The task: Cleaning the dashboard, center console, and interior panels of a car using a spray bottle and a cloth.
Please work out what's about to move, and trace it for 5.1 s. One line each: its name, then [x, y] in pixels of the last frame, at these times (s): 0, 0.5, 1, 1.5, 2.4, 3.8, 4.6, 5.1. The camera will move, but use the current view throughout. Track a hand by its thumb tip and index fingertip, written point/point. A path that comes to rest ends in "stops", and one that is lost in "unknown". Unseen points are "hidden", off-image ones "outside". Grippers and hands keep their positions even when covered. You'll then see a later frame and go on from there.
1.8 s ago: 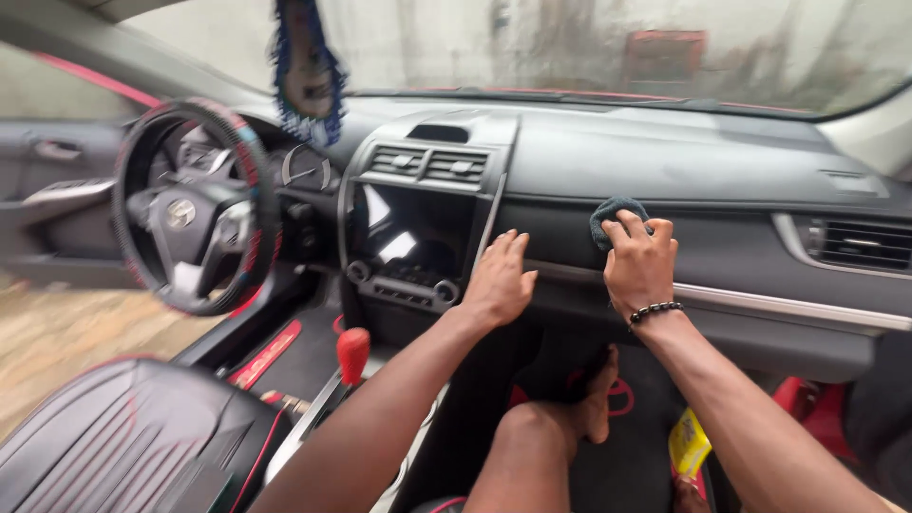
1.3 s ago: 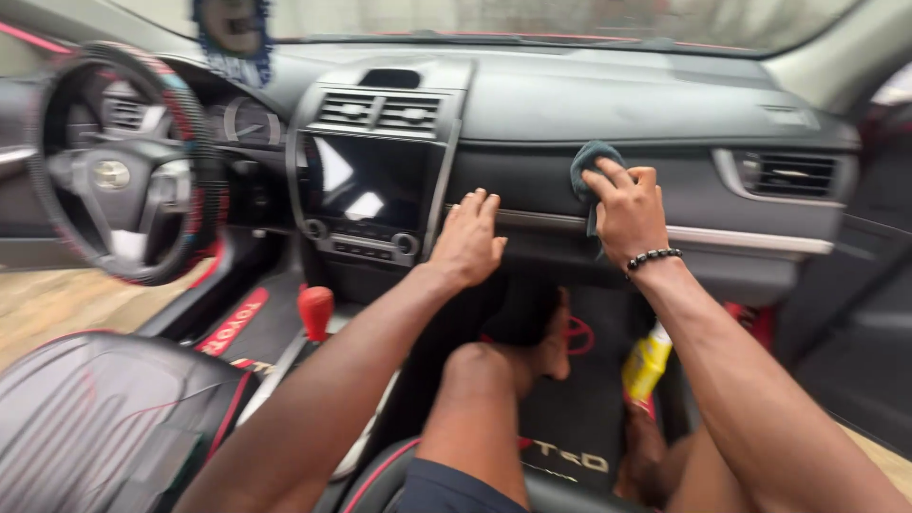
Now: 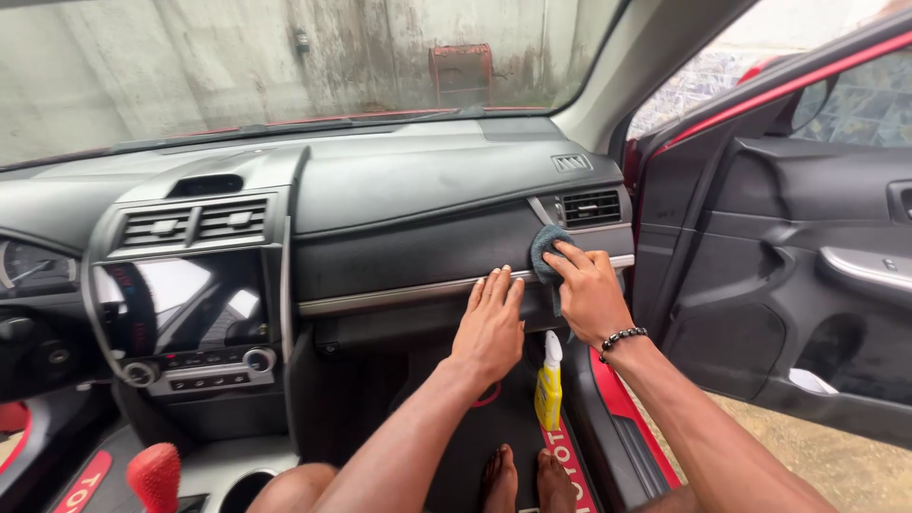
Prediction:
dark blue-grey cloth: [547, 252] [570, 286] [577, 343] [581, 331] hidden [539, 276] [482, 265] [438, 245]
yellow spray bottle with white nozzle: [549, 388] [549, 388] [552, 396] [548, 401] [561, 411] [465, 347] [409, 355] [394, 367]
left hand: [518, 322]/[516, 277] [576, 363]/[572, 338] [569, 373]/[557, 354] [574, 355]/[545, 335] [603, 347]/[582, 337] [494, 263]/[480, 276] [408, 272]/[400, 290] [381, 291]/[371, 301]
right hand: [567, 285]/[545, 255] [591, 306]/[575, 290] [600, 362]/[585, 352] [601, 344]/[588, 338] [616, 351]/[600, 341] [553, 264]/[551, 249] [487, 269]/[496, 241] [437, 261]/[443, 229]

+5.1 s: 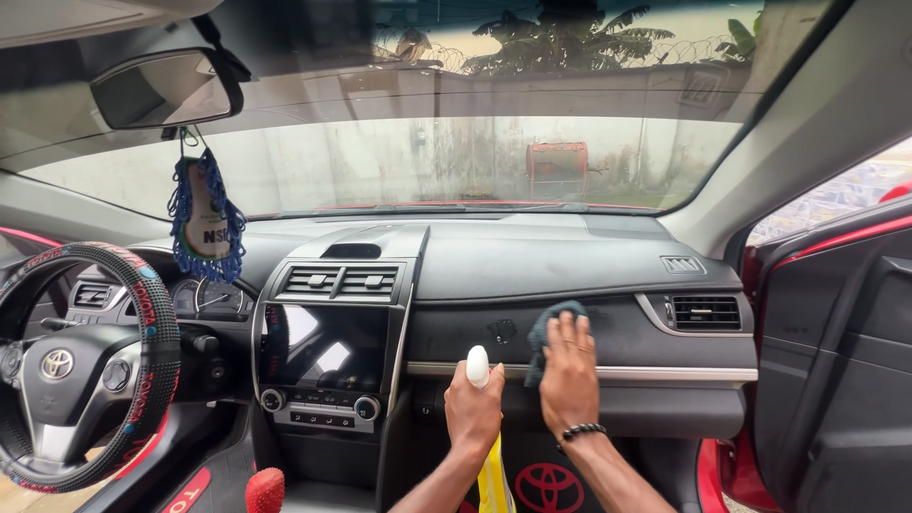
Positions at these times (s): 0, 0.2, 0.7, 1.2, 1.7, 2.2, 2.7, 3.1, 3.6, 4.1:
dark blue-grey cloth: [553, 332] [511, 326] [603, 319] [490, 332] [450, 338] [439, 320] [506, 312] [451, 322] [488, 315] [470, 315]
yellow spray bottle with white nozzle: [487, 445] [485, 445] [491, 439] [454, 434] [419, 432] [433, 444] [466, 429] [453, 426] [439, 425] [455, 436]
left hand: [501, 365]/[490, 373] [492, 371]/[480, 373] [497, 366]/[485, 370] [459, 360]/[445, 363] [428, 362]/[414, 363] [439, 374]/[425, 376] [471, 358]/[457, 362] [456, 353]/[439, 354] [442, 357]/[430, 361] [459, 363]/[445, 369]
right hand: [551, 347]/[560, 318] [503, 357]/[490, 327] [583, 331]/[588, 306] [477, 358]/[462, 329] [436, 363]/[416, 346] [449, 347]/[435, 321] [507, 336]/[497, 313] [438, 356]/[427, 328] [489, 335]/[478, 313] [474, 349]/[462, 319]

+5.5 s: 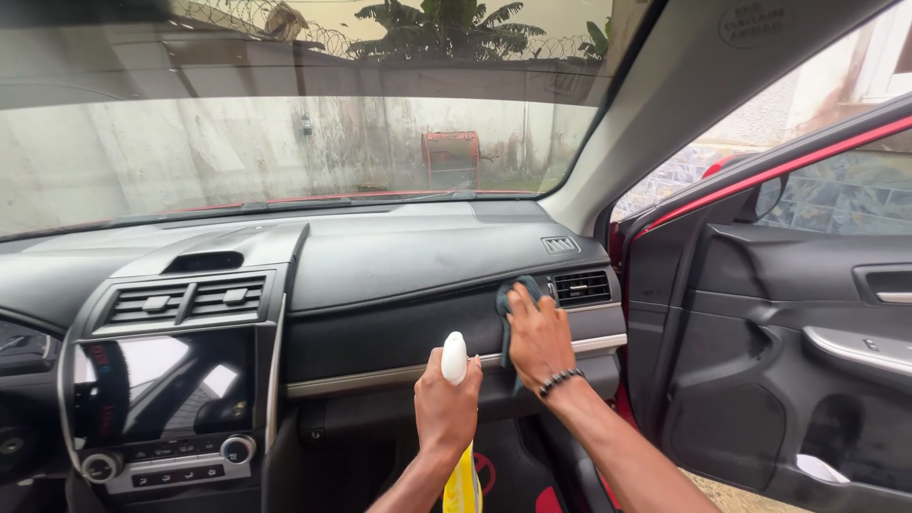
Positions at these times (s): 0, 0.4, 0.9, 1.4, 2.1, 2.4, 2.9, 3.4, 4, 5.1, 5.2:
dark blue-grey cloth: [516, 301] [582, 323] [527, 322] [521, 323] [566, 357] [567, 351] [583, 325] [590, 315] [594, 319] [577, 297] [576, 289]
yellow spray bottle with white nozzle: [460, 442] [473, 432] [481, 436] [477, 440] [474, 453] [475, 456] [500, 454] [510, 444] [505, 446] [494, 436] [496, 437]
left hand: [476, 357]/[461, 359] [493, 349]/[477, 352] [505, 351]/[486, 353] [502, 354]/[483, 356] [494, 364]/[479, 369] [495, 373]/[481, 381] [520, 378]/[506, 382] [532, 369]/[520, 371] [526, 377]/[515, 382] [515, 372]/[506, 375] [519, 372]/[509, 377]
right hand: [511, 320]/[514, 296] [575, 345]/[573, 310] [524, 350]/[526, 315] [515, 352]/[521, 317] [561, 344]/[602, 346] [569, 338]/[610, 342] [564, 324]/[605, 305] [593, 303]/[617, 275] [571, 317]/[573, 291] [555, 296]/[559, 267] [572, 291]/[575, 263]

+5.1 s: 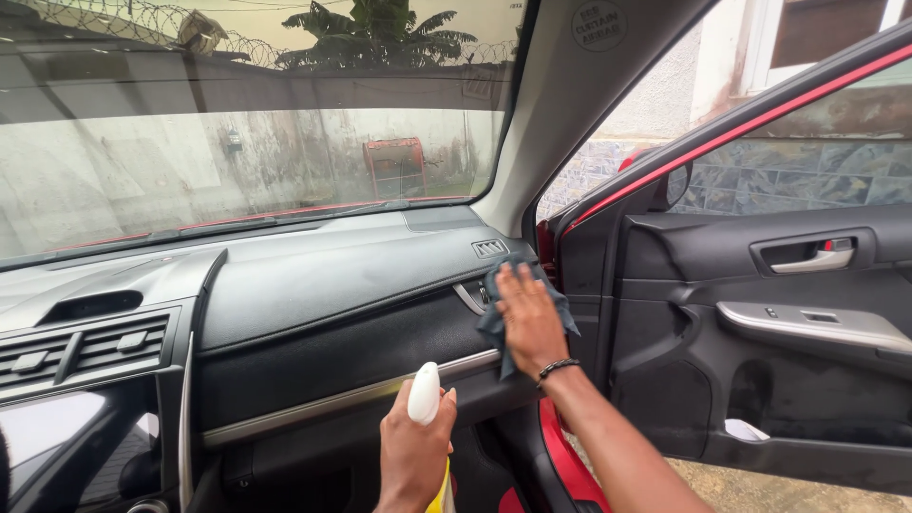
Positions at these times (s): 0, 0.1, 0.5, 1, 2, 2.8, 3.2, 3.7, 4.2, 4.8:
dark blue-grey cloth: [516, 302] [515, 293] [512, 299] [518, 294] [533, 288] [526, 356] [552, 325] [549, 326] [537, 371] [546, 376]
yellow spray bottle with white nozzle: [432, 463] [434, 464] [439, 465] [455, 463] [491, 418] [470, 451] [469, 456] [475, 465] [482, 490] outside
left hand: [450, 391]/[443, 395] [454, 391]/[446, 396] [457, 393]/[449, 396] [473, 384]/[463, 393] [506, 328]/[494, 334] [487, 357]/[474, 363] [484, 363]/[471, 370] [489, 370]/[475, 376] [498, 398]/[485, 407] [488, 420]/[472, 427]
right hand: [495, 304]/[496, 273] [511, 296]/[512, 267] [508, 299]/[502, 277] [512, 298]/[508, 280] [524, 295]/[533, 266] [505, 376]/[506, 333] [532, 332]/[546, 304] [536, 342]/[543, 312] [522, 377]/[554, 354] [542, 376]/[560, 356]

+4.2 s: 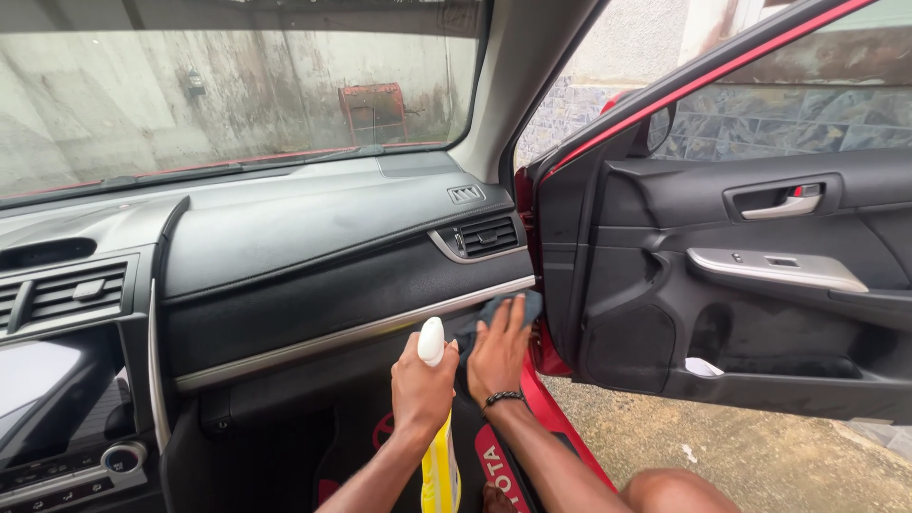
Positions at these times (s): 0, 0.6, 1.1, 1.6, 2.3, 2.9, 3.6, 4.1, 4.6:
dark blue-grey cloth: [496, 316] [505, 322] [496, 314] [476, 331] [448, 357] [373, 367] [365, 374] [400, 354] [316, 397]
yellow spray bottle with white nozzle: [439, 427] [423, 450] [421, 445] [407, 464] [393, 467] [342, 485] [320, 492] [267, 512] outside
left hand: [454, 342]/[443, 352] [445, 363]/[430, 371] [440, 359]/[427, 371] [423, 378]/[415, 387] [412, 381]/[406, 386] [348, 398]/[346, 403] [307, 405]/[305, 413] [252, 419]/[247, 425] [242, 427]/[246, 435]
right hand: [482, 323]/[513, 300] [501, 322]/[519, 302] [483, 324]/[498, 301] [460, 345]/[467, 315] [437, 380]/[443, 342] [375, 402]/[361, 357] [357, 396]/[352, 356] [391, 371]/[389, 336] [305, 419]/[280, 385]

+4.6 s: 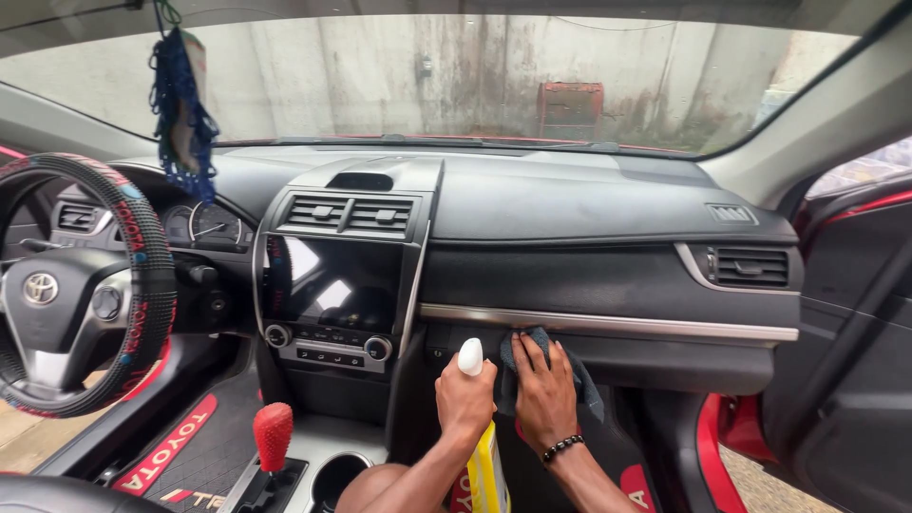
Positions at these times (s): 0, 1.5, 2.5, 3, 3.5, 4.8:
dark blue-grey cloth: [544, 359] [506, 349] [484, 332] [598, 346] [641, 352] [747, 344]
yellow spray bottle with white nozzle: [482, 439] [476, 441] [472, 436] [485, 454] [563, 451] [668, 442]
left hand: [487, 360]/[483, 367] [472, 370]/[460, 374] [463, 366]/[451, 370] [495, 380]/[487, 381] [582, 382]/[569, 381] [723, 374]/[700, 370]
right hand: [528, 375]/[517, 337] [470, 369]/[459, 343] [460, 362]/[446, 329] [594, 363]/[587, 335] [655, 370]/[639, 339] [721, 345]/[764, 332]

